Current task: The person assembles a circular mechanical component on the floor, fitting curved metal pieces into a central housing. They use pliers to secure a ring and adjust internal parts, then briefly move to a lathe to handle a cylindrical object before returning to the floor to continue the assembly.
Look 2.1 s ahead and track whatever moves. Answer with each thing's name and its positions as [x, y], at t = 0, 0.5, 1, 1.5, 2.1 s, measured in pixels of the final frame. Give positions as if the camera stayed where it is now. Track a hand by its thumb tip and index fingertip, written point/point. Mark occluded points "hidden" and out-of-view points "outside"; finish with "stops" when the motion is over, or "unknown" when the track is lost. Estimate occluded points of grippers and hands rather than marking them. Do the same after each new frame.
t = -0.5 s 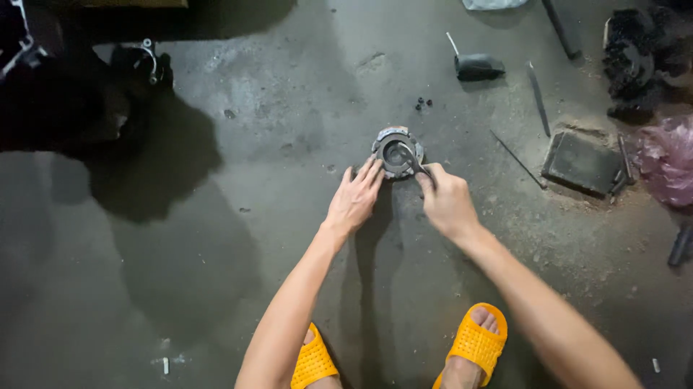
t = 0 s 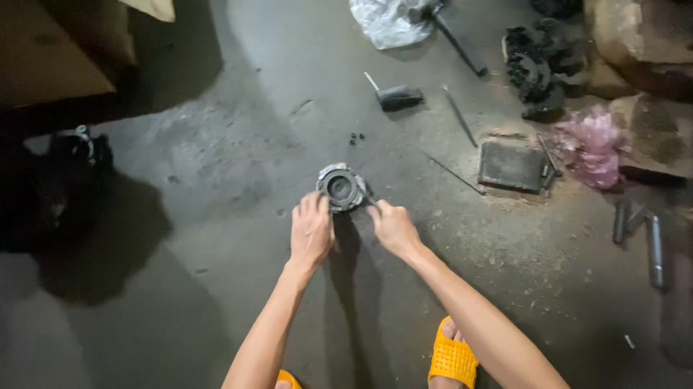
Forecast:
circular metal clutch assembly: [340, 188] [319, 202] [308, 204] [304, 207] [311, 238]
dark-handled pliers: [368, 198] [442, 144] [465, 132] stops
black oil bottle with thin nozzle: [400, 98] [400, 98] [409, 98] [445, 140] [396, 156]
left hand: [329, 219]/[326, 196] [329, 229]/[304, 186] [320, 229]/[294, 188] [314, 230]/[287, 185] [254, 243]/[279, 234]
right hand: [375, 210]/[379, 213] [449, 164]/[456, 154] [404, 126]/[405, 112] [425, 166]/[433, 146] [428, 236]/[421, 220]

